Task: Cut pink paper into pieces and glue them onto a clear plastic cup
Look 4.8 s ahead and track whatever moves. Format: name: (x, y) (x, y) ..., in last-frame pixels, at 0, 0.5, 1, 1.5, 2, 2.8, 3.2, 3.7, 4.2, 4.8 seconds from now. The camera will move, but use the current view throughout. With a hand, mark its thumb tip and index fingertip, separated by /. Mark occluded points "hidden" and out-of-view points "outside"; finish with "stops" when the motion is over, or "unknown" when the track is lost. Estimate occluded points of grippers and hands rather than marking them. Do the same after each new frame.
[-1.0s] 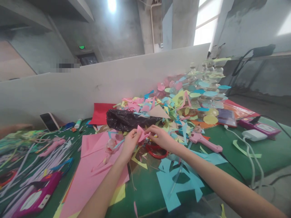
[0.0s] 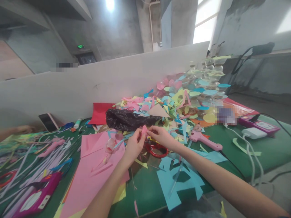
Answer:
right hand: (147, 132)/(148, 136) (146, 132)/(149, 132) (147, 130)/(147, 132) (148, 127)/(149, 131) (149, 125)/(149, 128) (145, 132)/(148, 130) (147, 131)/(148, 128) (145, 132)/(148, 135) (146, 131)/(149, 135) (147, 129)/(149, 136)

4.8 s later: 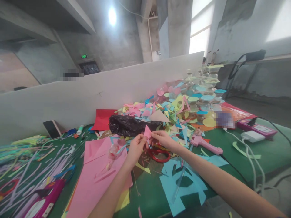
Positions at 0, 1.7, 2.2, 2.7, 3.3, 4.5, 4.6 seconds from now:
folded pink paper piece: (147, 133) (148, 131) (146, 135) (146, 133) (144, 135) (121, 128) (121, 128)
red and yellow scissors: (156, 153) (156, 153) (156, 153) (156, 153) (156, 153) (147, 139) (147, 139)
left hand: (148, 136)/(147, 142) (148, 139)/(145, 131) unknown
right hand: (150, 133)/(151, 141) (150, 136)/(154, 140) (150, 138)/(153, 143) (150, 136)/(153, 141) (151, 139)/(153, 142) (149, 144)/(155, 142) (148, 146)/(154, 143)

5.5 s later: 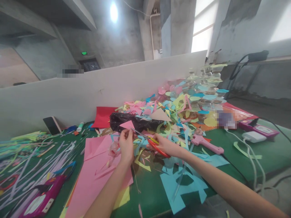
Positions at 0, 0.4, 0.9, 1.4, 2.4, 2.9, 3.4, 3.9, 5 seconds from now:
folded pink paper piece: (128, 125) (129, 125) (129, 125) (129, 124) (133, 125) stops

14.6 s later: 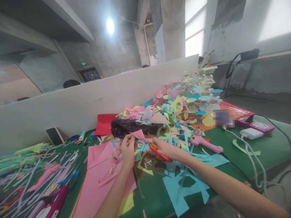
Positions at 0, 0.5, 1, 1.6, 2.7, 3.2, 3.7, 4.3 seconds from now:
folded pink paper piece: (138, 134) (138, 134) (139, 134) (140, 134) (135, 140) (142, 140) (138, 137) (136, 136)
red and yellow scissors: (150, 144) (150, 144) (150, 144) (149, 143) (154, 135) (155, 137) (153, 141) (153, 150)
left hand: (135, 135)/(134, 140) (135, 135)/(134, 140) (135, 136)/(135, 140) (136, 136)/(135, 140) (138, 138)/(134, 138) (142, 142)/(144, 136) (135, 139)/(135, 134) (134, 139)/(133, 134)
right hand: (145, 152)/(153, 149) (146, 153)/(151, 148) (145, 152)/(153, 148) (145, 153)/(153, 147) (149, 139)/(159, 143) (149, 140)/(158, 143) (150, 144)/(159, 144) (155, 150)/(156, 146)

